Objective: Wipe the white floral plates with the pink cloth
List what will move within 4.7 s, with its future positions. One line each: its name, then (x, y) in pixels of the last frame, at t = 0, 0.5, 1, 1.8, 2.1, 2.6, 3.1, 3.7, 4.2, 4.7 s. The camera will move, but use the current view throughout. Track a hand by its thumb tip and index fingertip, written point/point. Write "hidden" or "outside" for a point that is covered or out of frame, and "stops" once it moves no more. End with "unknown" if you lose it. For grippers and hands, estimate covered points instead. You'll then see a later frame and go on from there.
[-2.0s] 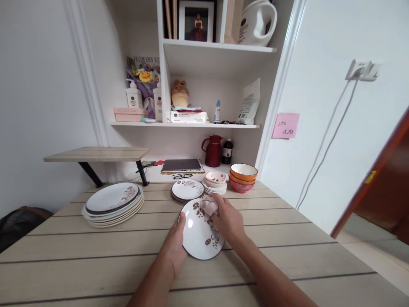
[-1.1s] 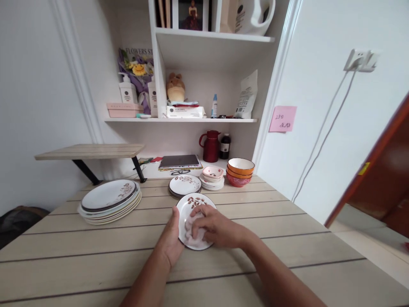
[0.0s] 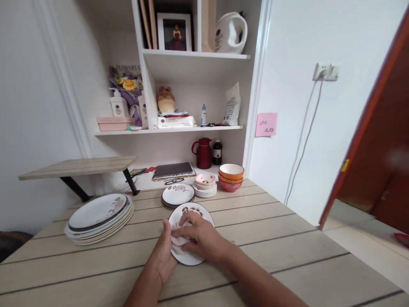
pink cloth: (180, 239) (199, 216) (183, 243) (190, 257) (188, 224) (202, 230) (186, 223) (204, 238) (192, 219) (179, 227)
right hand: (183, 249)/(171, 235) (202, 221)/(196, 210) (188, 251)/(178, 236) (191, 261)/(183, 250) (186, 223)/(183, 213) (205, 232)/(198, 226) (185, 223)/(180, 213) (202, 234)/(196, 230) (194, 218)/(188, 210) (180, 233)/(173, 222)

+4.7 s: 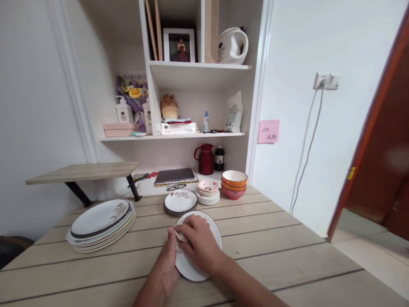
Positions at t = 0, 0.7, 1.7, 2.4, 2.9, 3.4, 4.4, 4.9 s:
small white floral plate: (197, 246) (194, 241) (187, 237) (192, 237) (205, 224) (187, 221) hidden (180, 223)
pink cloth: (181, 236) (208, 235) (215, 224) (215, 232) (227, 219) (221, 213) (176, 235) (196, 211)
left hand: (176, 226)/(190, 221) (180, 227)/(188, 223) (170, 226)/(182, 221) (173, 224)/(181, 220) (196, 242)/(208, 224) (190, 239)/(188, 226) unknown
right hand: (182, 242)/(176, 231) (211, 238)/(199, 232) (213, 217)/(206, 205) (201, 229)/(199, 213) (217, 220)/(210, 208) (228, 195)/(213, 196) (177, 251)/(165, 245) (199, 219)/(191, 210)

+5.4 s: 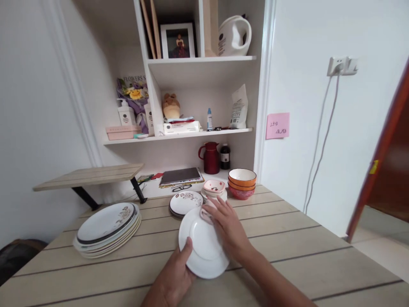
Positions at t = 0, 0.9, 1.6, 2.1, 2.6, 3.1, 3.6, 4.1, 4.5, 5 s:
small white floral plate: (204, 243) (192, 232) (200, 238) (186, 229) (212, 252) (195, 234) (188, 230) (156, 227) (193, 227) (201, 231)
pink cloth: (208, 212) (198, 222) (210, 215) (188, 236) (206, 213) (211, 216) (199, 220) (198, 279) stops
left hand: (191, 237)/(198, 227) (182, 235)/(188, 219) (186, 235)/(196, 224) (178, 232)/(186, 220) (202, 251)/(209, 237) (186, 235)/(192, 221) (180, 232)/(186, 218) (160, 229)/(163, 223) (192, 246)/(196, 222) (191, 246)/(206, 227)
right hand: (210, 219)/(200, 210) (206, 230)/(192, 221) (215, 219)/(205, 209) (200, 242)/(181, 234) (211, 220)/(199, 211) (213, 219)/(202, 208) (207, 227)/(195, 218) (197, 235)/(198, 225) (206, 225)/(197, 216) (210, 223)/(204, 222)

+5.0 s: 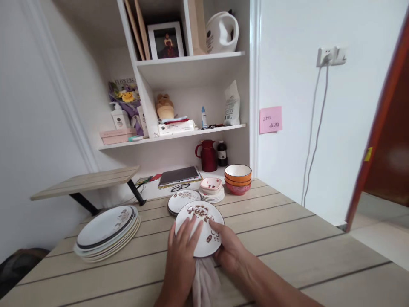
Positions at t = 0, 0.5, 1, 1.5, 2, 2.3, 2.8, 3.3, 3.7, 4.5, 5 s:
small white floral plate: (199, 229) (214, 215) (208, 220) (197, 241) (199, 232) (192, 238) (194, 237) (193, 234) (200, 224) (207, 216) (187, 244)
pink cloth: (204, 278) (204, 278) (190, 247) (190, 243) (199, 238) (205, 236) (183, 225) (208, 242) (191, 232) (201, 234) (179, 228)
left hand: (190, 244)/(203, 224) (173, 229)/(174, 228) (182, 232)/(177, 233) (189, 234)/(188, 228) unknown
right hand: (208, 221)/(202, 220) (221, 212)/(220, 209) (214, 213)/(211, 213) (206, 219)/(197, 225) (212, 214)/(200, 220) (206, 217)/(193, 224) (209, 216)/(193, 221) (212, 212)/(194, 223) (217, 207)/(201, 212) (222, 203)/(207, 207) (202, 223)/(190, 226)

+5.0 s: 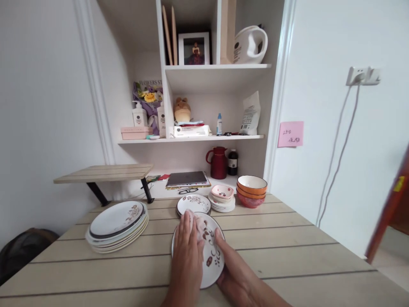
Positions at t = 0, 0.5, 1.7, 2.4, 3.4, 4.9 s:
small white floral plate: (198, 250) (217, 226) (206, 249) (218, 231) (207, 243) (211, 249)
pink cloth: (194, 232) (216, 237) (199, 237) (219, 250) (219, 245) (202, 240)
left hand: (198, 241)/(199, 218) (220, 256)/(232, 238) (198, 241)/(205, 227) (218, 258)/(230, 246) (216, 257)/(225, 238) (195, 241)/(201, 220)
right hand: (216, 230)/(201, 232) (234, 213)/(215, 217) (220, 226)/(205, 232) (235, 216)/(214, 221) (226, 222)/(209, 228) (224, 222)/(207, 230)

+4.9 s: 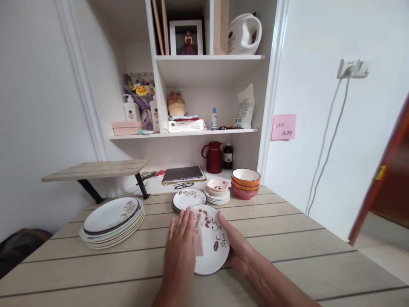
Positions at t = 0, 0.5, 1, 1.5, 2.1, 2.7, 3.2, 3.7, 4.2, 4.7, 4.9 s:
small white floral plate: (204, 240) (202, 243) (205, 236) (204, 236) (204, 242) (206, 241) (203, 244) (209, 252) (204, 244) (198, 242) (201, 242)
pink cloth: (196, 232) (213, 238) (198, 233) (194, 238) (193, 249) (196, 253) (213, 227) (196, 233) (203, 269) (212, 238) (203, 273)
left hand: (190, 233)/(195, 213) (213, 247)/(218, 225) (195, 233)/(197, 214) unknown
right hand: (217, 214)/(201, 222) (215, 215)/(200, 225) (219, 211)/(203, 217) (219, 214)/(203, 220) (216, 215)/(207, 221) (197, 262)/(189, 238) (225, 241)/(211, 232) (207, 243)/(194, 233) (206, 270)/(193, 261) (217, 239)/(206, 233) (209, 274)/(198, 270)

